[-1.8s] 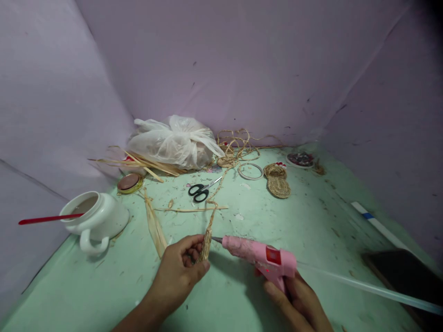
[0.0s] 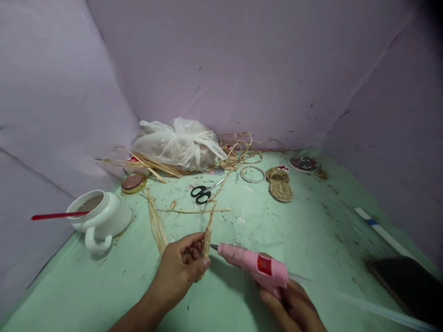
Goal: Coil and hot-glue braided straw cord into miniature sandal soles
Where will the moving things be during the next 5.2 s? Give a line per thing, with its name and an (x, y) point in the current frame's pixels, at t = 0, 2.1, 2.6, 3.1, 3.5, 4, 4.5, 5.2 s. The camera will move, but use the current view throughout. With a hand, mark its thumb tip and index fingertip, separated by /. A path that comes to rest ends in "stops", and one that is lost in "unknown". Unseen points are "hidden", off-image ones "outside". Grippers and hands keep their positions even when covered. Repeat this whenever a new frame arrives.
pink hot glue gun: hidden hidden hidden (269, 260) (274, 205) (275, 211) stops
coiled straw sole: (206, 244) (204, 245) (203, 246) (203, 247) (200, 262) (202, 262) (188, 249) (197, 252)
braided straw cord: (224, 183) (224, 183) (224, 183) (224, 183) (224, 183) (219, 202) (234, 198) (265, 208)
left hand: (213, 258)/(211, 239) (210, 264)/(208, 256) (207, 265)/(208, 254) (206, 267)/(208, 252) (186, 276)/(197, 274) (184, 274)/(198, 268) (168, 256)/(183, 249) (173, 256)/(194, 245)

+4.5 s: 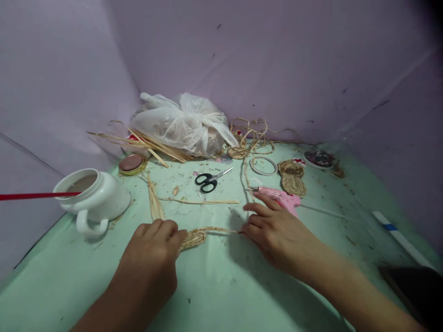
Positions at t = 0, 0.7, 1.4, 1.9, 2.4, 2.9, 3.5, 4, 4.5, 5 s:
coiled straw sole: (190, 240) (202, 245) (203, 242) (204, 243) (205, 251) (207, 254) (209, 255) (211, 254) (211, 258) (211, 254)
braided straw cord: (245, 189) (284, 204) (285, 209) (288, 212) (280, 215) (273, 218) (270, 225) stops
left hand: (169, 246)/(186, 239) (175, 248)/(199, 237) (175, 248)/(196, 236) (176, 249)/(197, 236) (191, 262)/(203, 259) (199, 265)/(206, 265) (205, 265)/(211, 264) (205, 271)/(210, 272) (202, 279)/(213, 271) (204, 274)/(210, 262)
right hand: (253, 233)/(247, 243) (238, 241)/(227, 243) (237, 250)/(225, 247) (241, 254)/(226, 246) (235, 264)/(220, 255) (236, 283)/(225, 270) (229, 284)/(213, 268) (229, 279)/(216, 276) (229, 288)/(215, 283) (230, 282)/(215, 276)

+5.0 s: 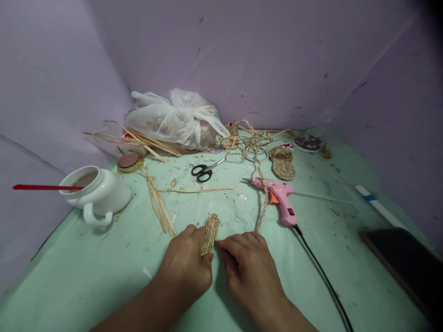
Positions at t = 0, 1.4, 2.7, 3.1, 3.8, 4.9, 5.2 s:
coiled straw sole: (209, 235) (208, 235) (223, 244) (220, 249) (203, 222) (220, 244) (221, 250)
braided straw cord: (263, 205) (259, 206) (267, 201) (258, 208) (249, 176) (250, 188) (253, 185)
left hand: (204, 252)/(209, 242) (206, 249)/(207, 241) (212, 245)/(221, 231) (206, 240)/(216, 237) (194, 226)/(197, 221) (205, 239)/(212, 236) (208, 247)/(215, 242)
right hand: (228, 256)/(214, 252) (224, 257)/(221, 253) (228, 254)/(225, 240) (290, 208)/(280, 202) (269, 152)/(255, 142) (273, 196)/(265, 190) (239, 232)/(220, 230)

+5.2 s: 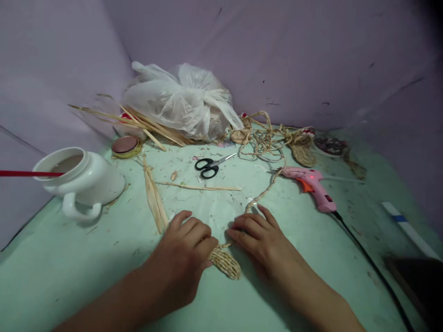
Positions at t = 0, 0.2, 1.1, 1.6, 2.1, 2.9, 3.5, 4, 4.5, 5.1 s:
coiled straw sole: (223, 262) (220, 257) (230, 257) (216, 247) (226, 251) (234, 256) (233, 255) (238, 259) stops
braided straw cord: (267, 189) (273, 190) (279, 199) (284, 198) (286, 196) (286, 198) (284, 201) (289, 199) (279, 202) (280, 203)
left hand: (208, 256)/(217, 250) (204, 255)/(213, 248) (208, 257)/(225, 249) (206, 259)/(218, 232) (211, 247)/(218, 252) (208, 253)/(226, 235) (216, 256)/(229, 240) (218, 249)/(233, 248) (222, 250)/(231, 246) (219, 255)/(232, 253)
right hand: (245, 241)/(224, 237) (243, 240)/(228, 240) (235, 271)/(225, 243) (248, 254)/(230, 245) (248, 244)/(235, 244) (262, 251)/(235, 253) (244, 270)/(234, 262) (263, 257)/(246, 250) (262, 263)/(244, 259) (245, 273)/(240, 267)

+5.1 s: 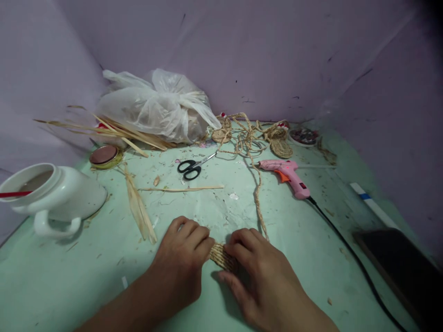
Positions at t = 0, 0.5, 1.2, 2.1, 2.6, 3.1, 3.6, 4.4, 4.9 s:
coiled straw sole: (220, 256) (217, 253) (214, 253) (205, 240) (207, 239) (205, 241) (209, 240) (211, 236) (206, 239)
braided straw cord: (258, 196) (260, 197) (268, 196) (268, 189) stops
right hand: (228, 267)/(223, 262) (224, 261)/(226, 265) (226, 258)/(219, 250) (216, 239)/(210, 227) (218, 242)/(212, 228) (221, 242)/(212, 229) (222, 245)/(211, 228) (221, 242)/(211, 229) (219, 241)/(206, 242)

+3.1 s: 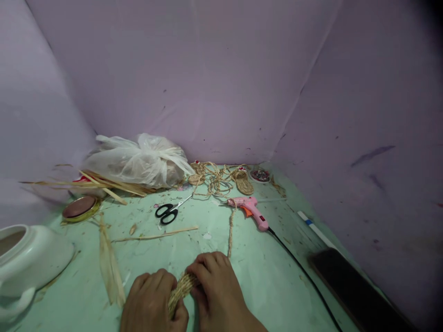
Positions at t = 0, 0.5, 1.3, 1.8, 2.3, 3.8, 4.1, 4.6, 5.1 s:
coiled straw sole: (181, 290) (184, 289) (186, 284) (181, 288) (179, 294) (179, 291) (184, 290) (183, 294) (166, 281)
braided straw cord: (230, 229) (229, 229) (228, 227) (227, 229) (224, 229) stops
left hand: (170, 293)/(177, 298) (177, 298)/(179, 300) (178, 293)/(180, 297) (180, 294)/(182, 296) (180, 292)/(182, 304) (178, 291)/(180, 299) (174, 298)/(178, 297) (168, 301)/(175, 295) (161, 283)/(165, 276)
right hand: (196, 290)/(187, 275) (197, 292)/(187, 274) (196, 290)/(187, 275) (193, 288)/(181, 292) (192, 286)/(181, 290) (193, 285)/(183, 287) (201, 281)/(196, 265) (261, 229)/(264, 223) (258, 216)/(258, 215)

